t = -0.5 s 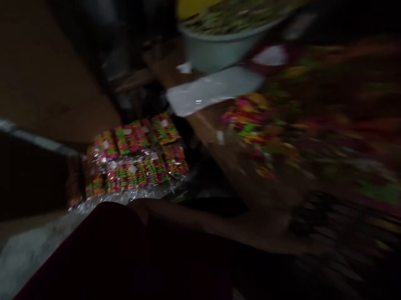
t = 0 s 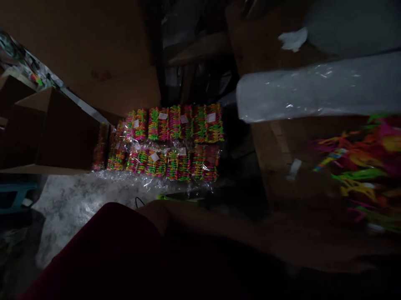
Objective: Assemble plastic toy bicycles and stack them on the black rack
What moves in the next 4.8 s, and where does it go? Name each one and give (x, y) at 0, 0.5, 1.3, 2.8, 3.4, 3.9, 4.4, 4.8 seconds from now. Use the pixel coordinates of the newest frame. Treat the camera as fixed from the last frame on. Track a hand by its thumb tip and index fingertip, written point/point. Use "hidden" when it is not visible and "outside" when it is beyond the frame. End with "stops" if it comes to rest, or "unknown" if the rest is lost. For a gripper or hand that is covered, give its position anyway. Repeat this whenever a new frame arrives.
black slotted plastic rack: outside (336, 268) outside outside outside outside outside outside
left hand: (356, 260)/(379, 243) (379, 262)/(396, 234) outside outside outside outside outside outside

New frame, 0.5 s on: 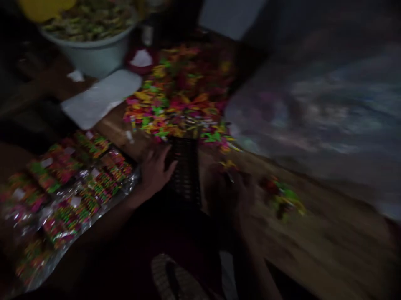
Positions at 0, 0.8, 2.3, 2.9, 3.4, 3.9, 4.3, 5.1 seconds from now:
black slotted plastic rack: (184, 173) (253, 175) (244, 181) (239, 184) (232, 191) (240, 191) (261, 191) (296, 207)
pink and yellow toy bicycle: hidden (328, 177) (307, 166) (280, 154) (271, 157) (253, 154) (293, 164) (293, 164)
left hand: (177, 161)/(172, 147) (212, 169)/(221, 154) (223, 189)/(224, 186) (230, 195)/(219, 192) (226, 195)/(220, 196) (217, 181)/(220, 184) (225, 164)/(226, 153) (234, 160)/(222, 157)

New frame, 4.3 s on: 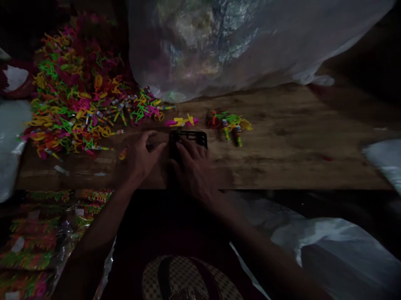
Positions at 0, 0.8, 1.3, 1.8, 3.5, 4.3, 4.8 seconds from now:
black slotted plastic rack: (189, 158) (211, 160) (199, 161) stops
pink and yellow toy bicycle: (182, 122) (182, 122) (182, 122) (182, 122) (182, 122) (157, 130) (160, 132)
green and orange toy bicycle: (221, 120) (221, 120) (221, 120) (228, 125) (192, 125) (174, 120) (169, 120)
left hand: (162, 143)/(157, 133) (165, 136)/(159, 137) (168, 139)/(161, 133) (161, 144)/(171, 115) (134, 122)/(141, 113) (154, 134)/(159, 124) (158, 135)/(163, 124)
right hand: (174, 158)/(175, 143) (187, 155)/(177, 145) (228, 123)/(224, 129) (223, 148)/(210, 152) (186, 138)/(179, 135) (171, 128)/(166, 128) (168, 127)/(164, 123)

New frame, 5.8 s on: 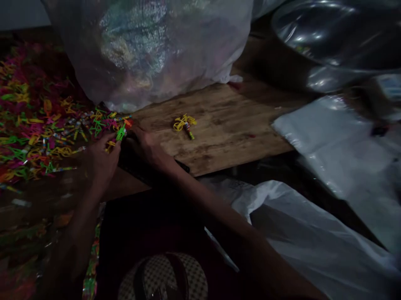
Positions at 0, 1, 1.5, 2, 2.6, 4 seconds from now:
pink and yellow toy bicycle: (111, 145) (108, 154) (108, 154) (108, 154) hidden hidden
green and orange toy bicycle: (124, 133) (115, 132) stops
yellow toy bicycle: (185, 123) (160, 139) (139, 143) (131, 148) (131, 150) (116, 146)
left hand: (118, 141)/(119, 136) (120, 125)/(117, 105) (131, 125)/(137, 122) unknown

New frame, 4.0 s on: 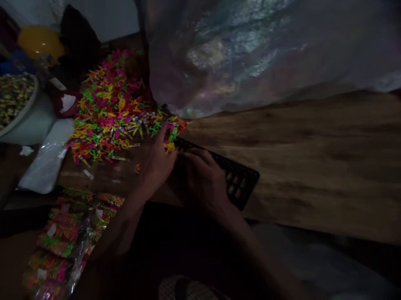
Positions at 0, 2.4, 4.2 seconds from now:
right hand: (186, 160)/(178, 155) (121, 177)/(119, 175) (180, 198)/(171, 186)

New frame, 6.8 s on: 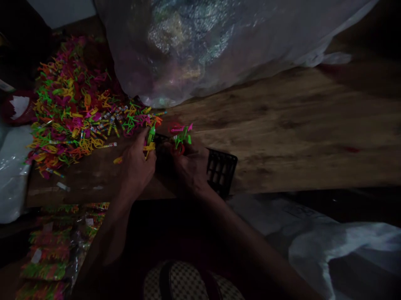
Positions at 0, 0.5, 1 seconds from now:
green, red and pink toy bicycle: (181, 136) (176, 128) (178, 125)
right hand: (169, 143)/(170, 146) (170, 135)/(166, 135) (169, 131)/(166, 136)

